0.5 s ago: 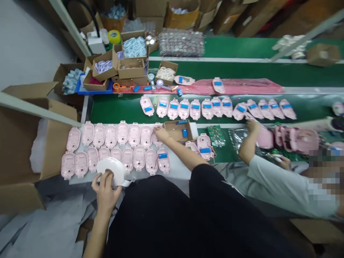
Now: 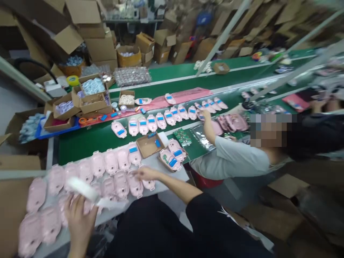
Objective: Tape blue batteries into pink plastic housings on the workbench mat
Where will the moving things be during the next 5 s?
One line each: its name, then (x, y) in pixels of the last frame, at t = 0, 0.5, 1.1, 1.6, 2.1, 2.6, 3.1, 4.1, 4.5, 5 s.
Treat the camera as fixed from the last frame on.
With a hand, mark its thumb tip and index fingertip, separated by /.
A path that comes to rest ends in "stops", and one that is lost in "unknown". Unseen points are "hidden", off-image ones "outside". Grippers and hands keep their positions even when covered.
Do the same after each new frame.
white tape roll: (82, 191) (103, 196) (97, 202) (100, 208) (102, 209) (104, 198) (97, 204) (86, 231) (98, 204) (131, 167)
blue battery: hidden (157, 138) (133, 186) (117, 201) (115, 201) (117, 187) (137, 149) (121, 155) stops
left hand: (96, 199)/(90, 191) (111, 207)/(106, 198) (104, 213)/(102, 205) (91, 226)/(103, 209) (92, 224)/(106, 208) (94, 215)/(109, 202) (92, 224)/(101, 209) (94, 246)/(91, 231) (104, 214)/(100, 204) (132, 174)/(131, 169)
right hand: (134, 178)/(137, 177) (151, 140)/(155, 142) (139, 176)/(130, 170) (118, 202)/(110, 184) (114, 206)/(112, 181) (117, 195)/(117, 172) (133, 152)/(141, 142) (125, 157)/(120, 155) (128, 156)/(126, 152) (127, 155)/(126, 153)

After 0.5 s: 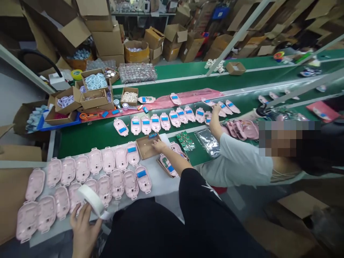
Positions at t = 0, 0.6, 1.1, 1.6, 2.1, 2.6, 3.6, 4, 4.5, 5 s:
white tape roll: (90, 201) (84, 207) (85, 214) (88, 215) (91, 203) (85, 208) (73, 233) (87, 207) (126, 168) (124, 167)
blue battery: (154, 142) (119, 198) (95, 217) (96, 213) (102, 195) (129, 154) (115, 156) (117, 157) (118, 154) (117, 153)
left hand: (98, 213)/(93, 203) (90, 219)/(88, 211) (74, 232)/(89, 215) (76, 230)/(92, 214) (79, 221)/(96, 208) (78, 229)/(88, 213) (78, 251)/(78, 234) (92, 218)/(89, 207) (127, 176)/(126, 170) (124, 176)/(124, 170)
right hand: (148, 143)/(152, 145) (128, 184)/(121, 175) (103, 211)/(96, 190) (99, 214)/(101, 186) (105, 201)/(108, 175) (127, 155)/(136, 144) (122, 158)/(117, 156) (124, 157)/(123, 153) (124, 156)/(123, 154) (122, 155)/(122, 153)

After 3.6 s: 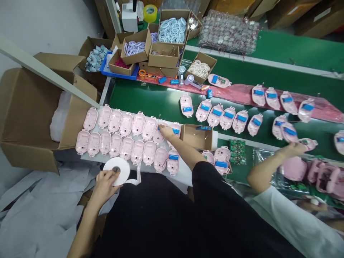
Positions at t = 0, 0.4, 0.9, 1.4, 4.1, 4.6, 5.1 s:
white tape roll: (117, 171) (131, 159) (163, 143) (163, 140) hidden hidden (127, 172)
blue battery: hidden hidden hidden hidden hidden (155, 193) (150, 219)
left hand: (119, 184)/(120, 174) (133, 169)/(132, 160) (161, 150)/(163, 144) (161, 149)/(161, 143) unknown
right hand: (163, 131)/(159, 127) (167, 132)/(165, 127) (165, 131)/(165, 128) (164, 129)/(164, 127) (155, 211)/(153, 200) (153, 198)/(151, 185) (158, 252)/(147, 214)

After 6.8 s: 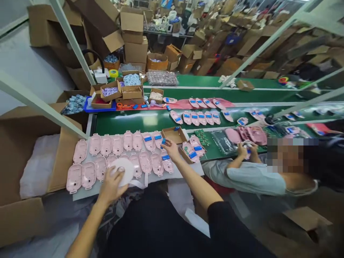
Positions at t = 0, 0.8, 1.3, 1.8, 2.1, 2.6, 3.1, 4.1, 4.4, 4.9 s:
white tape roll: (121, 171) (101, 187) (114, 165) (126, 153) (133, 146) (133, 153) (124, 168) (129, 184) (131, 185) (129, 182)
blue battery: (164, 142) (139, 140) stops
blue battery: hidden (179, 130) (179, 130) (179, 130) (179, 130) (179, 130) (174, 130) (166, 198) (151, 171) (147, 168)
left hand: (127, 183)/(127, 173) (107, 196)/(103, 184) (122, 173)/(115, 165) unknown
right hand: (162, 142)/(165, 137) (140, 140)/(138, 137) (138, 140)/(137, 134) (166, 145)/(164, 142) (182, 127)/(180, 125) (180, 126)/(182, 126) (180, 126)/(178, 128) (167, 208)/(160, 189) (147, 185)/(146, 168) (144, 167)/(145, 159)

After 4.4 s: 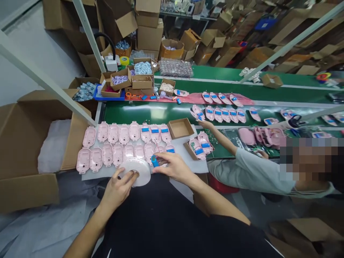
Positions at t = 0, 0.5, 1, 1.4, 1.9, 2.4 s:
white tape roll: (135, 172) (133, 170) (109, 178) (109, 180) (113, 176) (126, 165)
blue battery: (155, 161) (150, 158) (153, 149) (161, 154) (159, 152) (160, 150)
left hand: (128, 180)/(138, 173) (129, 178)/(137, 170) (107, 189)/(111, 181) (109, 191)/(113, 182) (114, 188)/(116, 180) (131, 177)/(128, 169)
right hand: (151, 173)/(150, 157) (148, 156)/(150, 149) (154, 151)/(151, 147) (164, 155)/(161, 152) (162, 154)/(157, 152) (159, 156)/(159, 150)

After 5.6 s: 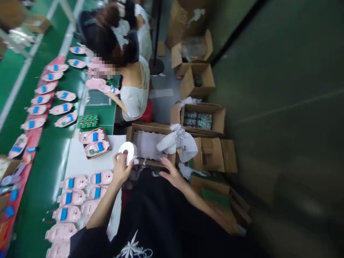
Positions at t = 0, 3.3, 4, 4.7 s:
white tape roll: (127, 153) (97, 143) stops
cardboard box of batteries: hidden (156, 209) (63, 165) (67, 167)
left hand: (131, 160)/(128, 157) (138, 228)/(136, 206) (74, 169)/(77, 170) (72, 174)/(67, 180)
right hand: (159, 176)/(159, 162) (167, 198)/(160, 180) (42, 166)/(57, 161) (63, 164)/(62, 168)

